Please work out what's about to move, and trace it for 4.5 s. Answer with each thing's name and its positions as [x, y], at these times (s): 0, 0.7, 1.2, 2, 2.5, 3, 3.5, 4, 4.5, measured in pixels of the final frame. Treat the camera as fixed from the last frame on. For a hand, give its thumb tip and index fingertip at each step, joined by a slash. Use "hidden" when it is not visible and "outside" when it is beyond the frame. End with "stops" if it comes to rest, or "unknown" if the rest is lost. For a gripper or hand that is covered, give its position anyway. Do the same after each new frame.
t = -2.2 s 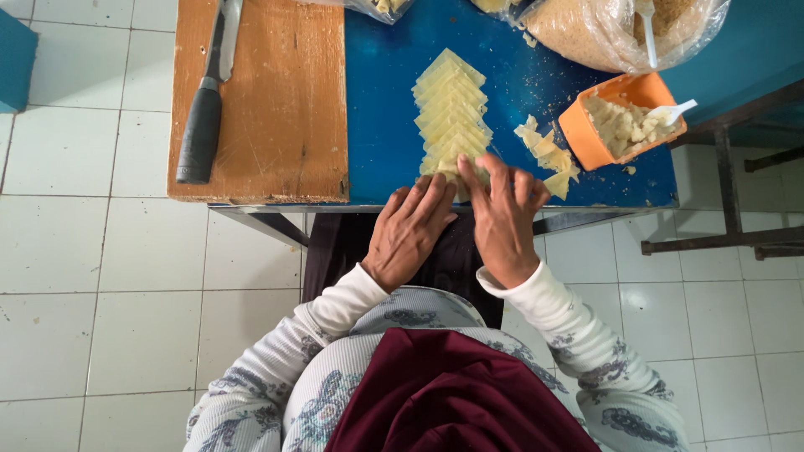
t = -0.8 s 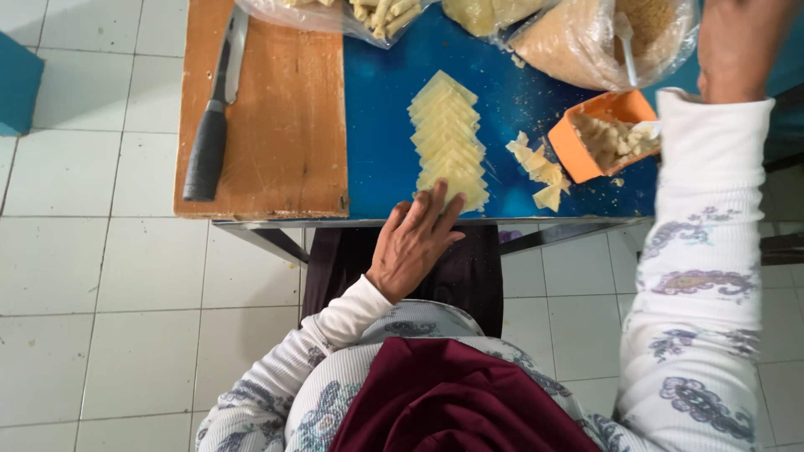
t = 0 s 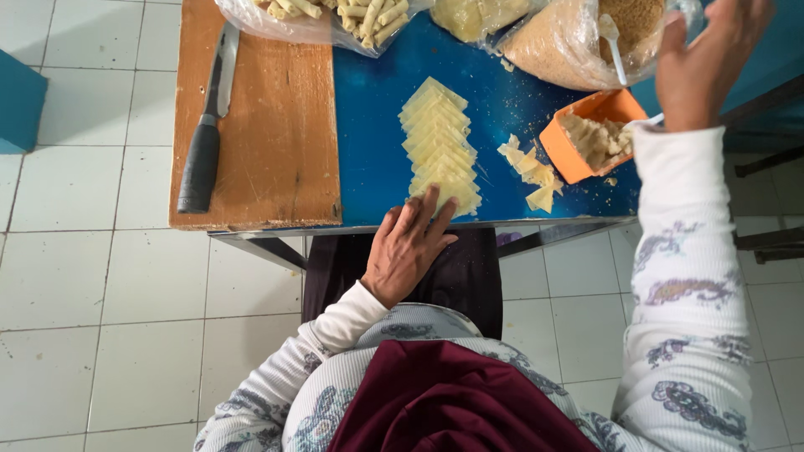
white plastic spoon: [613, 45] [665, 0] [637, 13] [641, 10] [633, 44] [601, 55] [624, 55] [626, 60] [633, 61]
left hand: [453, 238]/[451, 197] [453, 238]/[451, 199] [453, 238]/[452, 198] [451, 239]/[449, 198] [451, 240]/[452, 198] [452, 240]/[450, 199] [421, 209]/[410, 192] [415, 208]/[400, 197] [418, 204]/[408, 206]
right hand: [674, 14]/[693, 5] [692, 7]/outside [669, 9]/[661, 14] [690, 6]/[673, 6] [668, 63]/[659, 54] [631, 71]/[625, 62] [651, 72]/[641, 67] [651, 82]/[647, 70] [654, 88]/[648, 72]

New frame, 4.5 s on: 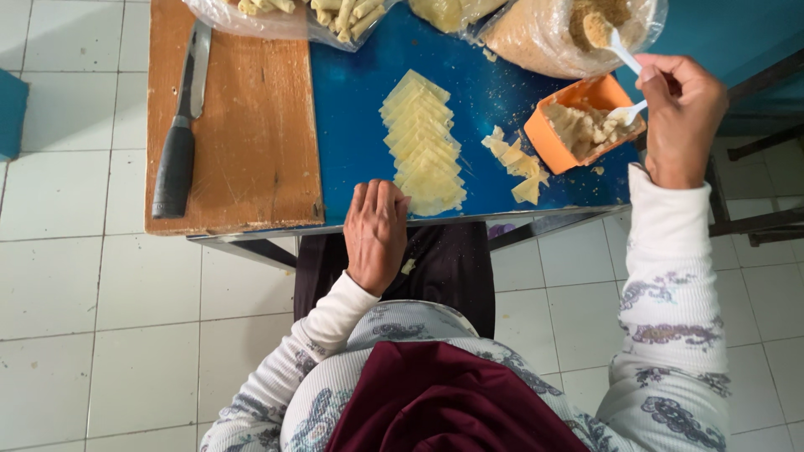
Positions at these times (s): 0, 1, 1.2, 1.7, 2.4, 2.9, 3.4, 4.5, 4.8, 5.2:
white plastic spoon: [618, 46] [457, 188] [457, 188] [458, 190] [460, 192] [489, 159] [588, 34] [597, 38] stops
left hand: [406, 200]/[396, 202] [411, 206]/[403, 179] [407, 209]/[403, 183] [408, 199]/[404, 178] [414, 197]/[413, 171] [413, 197]/[411, 164] [430, 218]/[422, 171] [434, 226]/[428, 187] [431, 214]/[428, 193] [422, 185]/[423, 183]
right hand: [641, 73]/[634, 57] [486, 185]/[480, 181] [484, 185]/[479, 182] [485, 188]/[478, 185] [492, 190]/[484, 187] [528, 174]/[521, 163] [617, 40]/[610, 38] [462, 203]/[451, 194] [453, 187]/[452, 184] [448, 187]/[443, 181]

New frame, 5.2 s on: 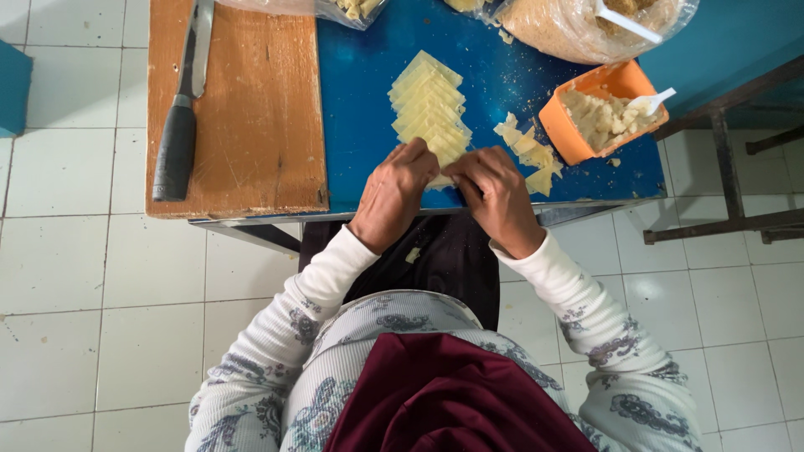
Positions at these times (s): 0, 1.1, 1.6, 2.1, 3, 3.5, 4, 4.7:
pale yellow pastry wrapper: [441, 180] [439, 180] [442, 176] [436, 142] [461, 81] hidden hidden hidden
left hand: [429, 172]/[430, 170] [436, 171]/[429, 168] [433, 180]/[429, 163] [448, 211]/[440, 170] [462, 209]/[457, 166] [457, 209]/[454, 166] [452, 212]/[451, 169] [444, 213]/[447, 171]
right hand: [456, 175]/[451, 169] [447, 180]/[450, 167] [457, 181]/[445, 166] [477, 137]/[439, 103] [463, 71]/[447, 70] outside [636, 25]/[638, 17] [643, 29]/[639, 23]

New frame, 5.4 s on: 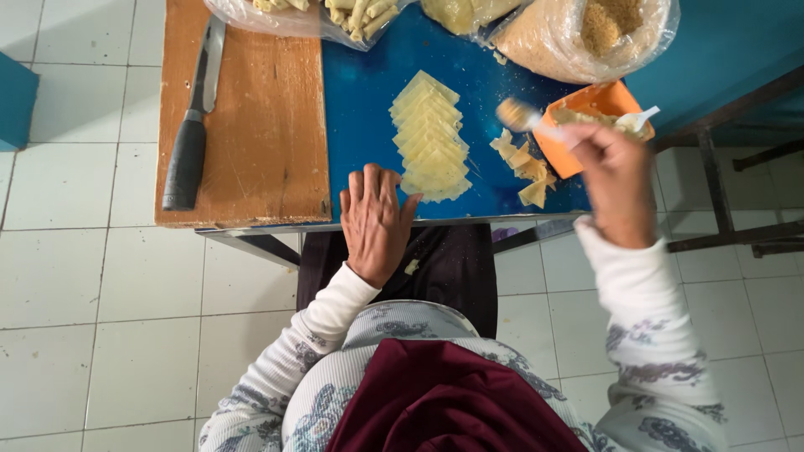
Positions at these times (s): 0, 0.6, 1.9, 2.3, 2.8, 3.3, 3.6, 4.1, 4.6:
white plastic spoon: [538, 124] [461, 181] [596, 41] [603, 50] stops
left hand: [419, 196]/[396, 184] [406, 193]/[397, 186] [429, 196]/[422, 179] [432, 207]/[426, 181] [437, 211]/[430, 178] [434, 206]/[433, 180] [426, 171]/[425, 170] [434, 184]/[430, 179] [429, 175]/[426, 174]
right hand: [571, 141]/[565, 131] [490, 185]/[485, 178] [612, 43]/[612, 34] [471, 187]/[475, 179] [465, 190]/[458, 176] [456, 173]/[457, 169] [449, 169]/[449, 165] [447, 183]/[444, 175] [442, 181]/[446, 173]

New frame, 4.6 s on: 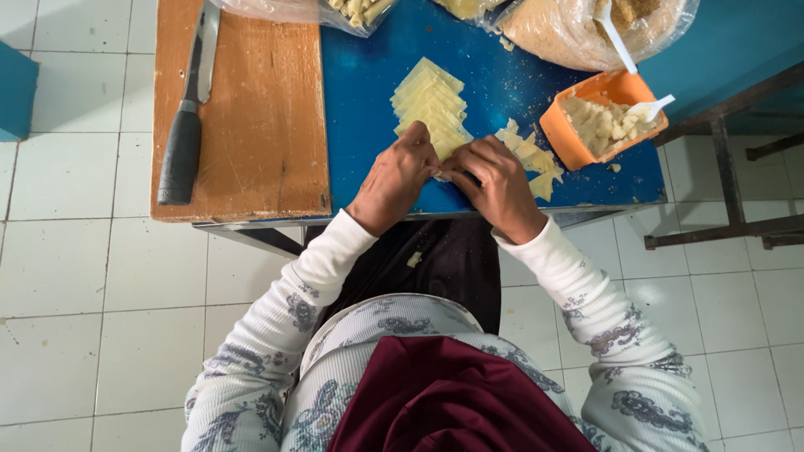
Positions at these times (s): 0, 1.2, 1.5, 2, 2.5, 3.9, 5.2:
white plastic spoon: [614, 36] [614, 36] [614, 36] [614, 36] [614, 36] [612, 29] [471, 151]
pale yellow pastry wrapper: [440, 172] [441, 169] [441, 169] [440, 163] [440, 138] hidden hidden
left hand: [431, 166]/[429, 165] [436, 173]/[434, 160] [436, 165]/[431, 157] [419, 198]/[435, 165] [436, 198]/[440, 171] [430, 180]/[427, 162] [415, 163]/[411, 165]
right hand: [445, 173]/[449, 164] [445, 167]/[450, 157] [446, 165]/[446, 157] [468, 166]/[447, 139] [455, 141]/[441, 97] [627, 61]/[637, 47] [510, 165]/[497, 161]

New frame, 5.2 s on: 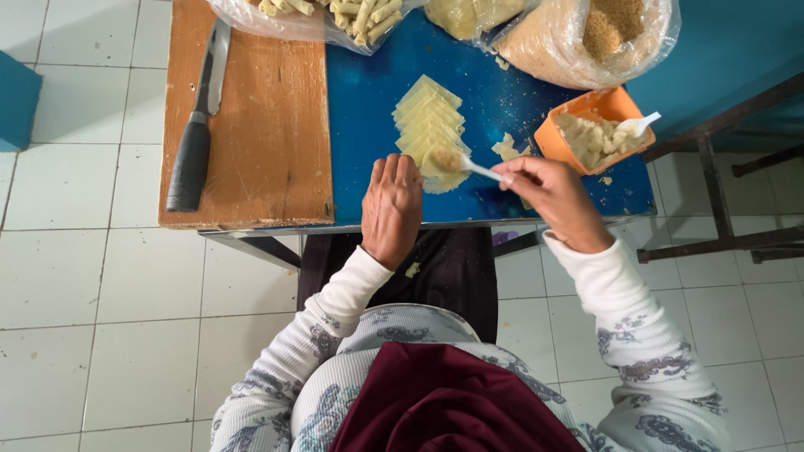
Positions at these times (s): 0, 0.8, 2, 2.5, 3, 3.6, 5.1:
white plastic spoon: [469, 164] [466, 172] [609, 32] stops
pale yellow pastry wrapper: [442, 177] [443, 178] [450, 172] [446, 173] [443, 164] [438, 174] [431, 142]
left hand: [414, 175]/[410, 178] [428, 177]/[419, 168] [433, 186]/[433, 169] [429, 184]/[434, 167] [426, 168]/[429, 165] [433, 175]/[433, 166] [433, 192]/[435, 160]
right hand: [506, 178]/[494, 174] [509, 179]/[498, 172] [465, 186]/[470, 166] [455, 188]/[449, 161] [450, 165]/[447, 138] [448, 175]/[447, 165] [463, 138]/[432, 108]

